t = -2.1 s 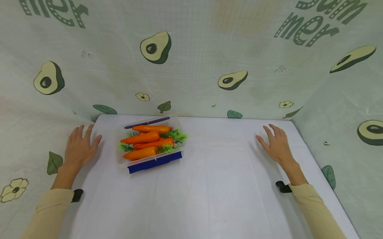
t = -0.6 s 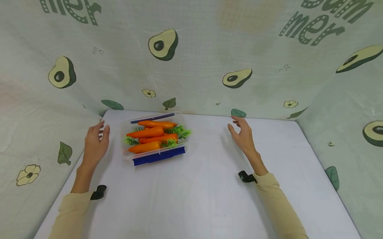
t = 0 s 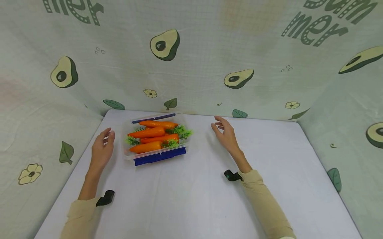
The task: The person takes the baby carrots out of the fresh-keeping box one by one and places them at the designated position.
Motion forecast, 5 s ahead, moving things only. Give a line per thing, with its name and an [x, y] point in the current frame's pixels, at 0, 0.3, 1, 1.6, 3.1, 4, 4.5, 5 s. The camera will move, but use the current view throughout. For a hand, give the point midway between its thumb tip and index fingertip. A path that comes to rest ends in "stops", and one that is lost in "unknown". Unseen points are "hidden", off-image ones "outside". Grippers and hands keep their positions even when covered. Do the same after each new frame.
clear plastic box with blue clips: [157, 139] [157, 139] [157, 139] [157, 139] [170, 145] [184, 150] [189, 153] [188, 153]
left hand: [108, 131] [114, 133] [119, 136] [120, 136] [135, 139] [149, 142] [154, 144] [154, 141]
right hand: [215, 121] [206, 122] [191, 124] [188, 125] [204, 137] [220, 146] [224, 151] [224, 146]

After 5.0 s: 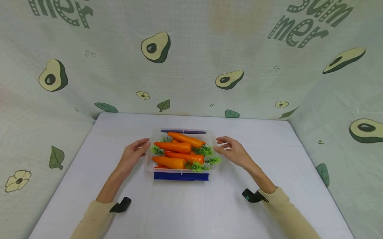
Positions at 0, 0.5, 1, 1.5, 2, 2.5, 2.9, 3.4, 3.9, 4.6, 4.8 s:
orange carrot with green leaves: [175, 147] [175, 147] [175, 147] [175, 146] [181, 138] [197, 124] [214, 119] [224, 127] [226, 133] stops
right hand: [217, 145] [203, 139] [185, 145] [181, 148] [188, 142] [203, 130] [220, 126] [230, 131] [233, 138] stops

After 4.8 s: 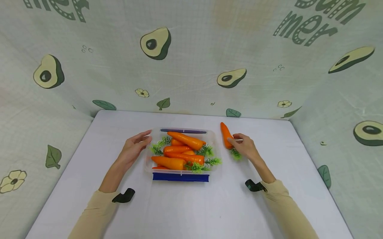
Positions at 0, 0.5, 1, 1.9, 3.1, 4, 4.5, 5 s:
orange carrot with green leaves: [189, 141] [189, 141] [189, 141] [187, 140] [195, 128] [229, 117] [241, 125] [242, 134]
right hand: [233, 139] [229, 133] [212, 131] [193, 142] [199, 134] [233, 122] [247, 129] [248, 137]

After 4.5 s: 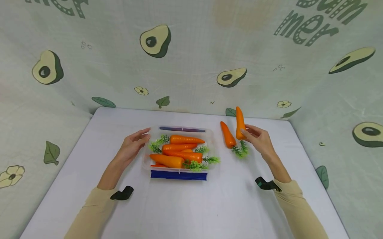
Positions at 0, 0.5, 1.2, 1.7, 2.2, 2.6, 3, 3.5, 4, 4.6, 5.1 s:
orange carrot with green leaves: [241, 124] [240, 133] [239, 136] stops
orange carrot with green leaves: [187, 156] [187, 156] [187, 156] [187, 156] [187, 156] [187, 156] [187, 156] [186, 156] [187, 153] [198, 136] [219, 126]
right hand: [246, 129] [247, 136] [245, 139] [242, 135] [230, 134] [213, 139] [200, 147] [190, 158] [191, 157] [203, 143] [224, 134]

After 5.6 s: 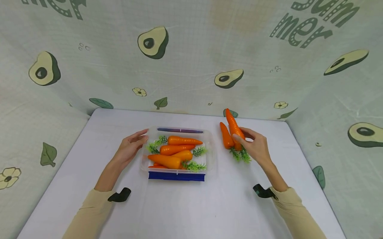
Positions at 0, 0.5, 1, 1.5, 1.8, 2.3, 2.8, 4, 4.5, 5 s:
orange carrot with green leaves: [235, 127] [246, 131] [247, 138] [247, 140] [249, 142] [251, 141] stops
right hand: [239, 133] [252, 136] [254, 142] [254, 143] [256, 143] [255, 142] [244, 137] [186, 148] [169, 159] [168, 162]

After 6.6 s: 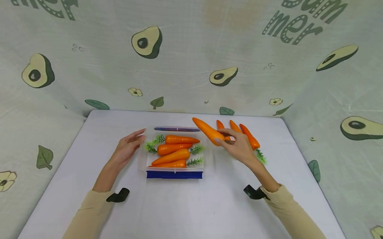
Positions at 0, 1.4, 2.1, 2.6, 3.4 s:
orange carrot with green leaves: [211, 133] [260, 135] [263, 141] stops
right hand: [218, 137] [267, 138] [271, 145] [271, 145] [267, 138]

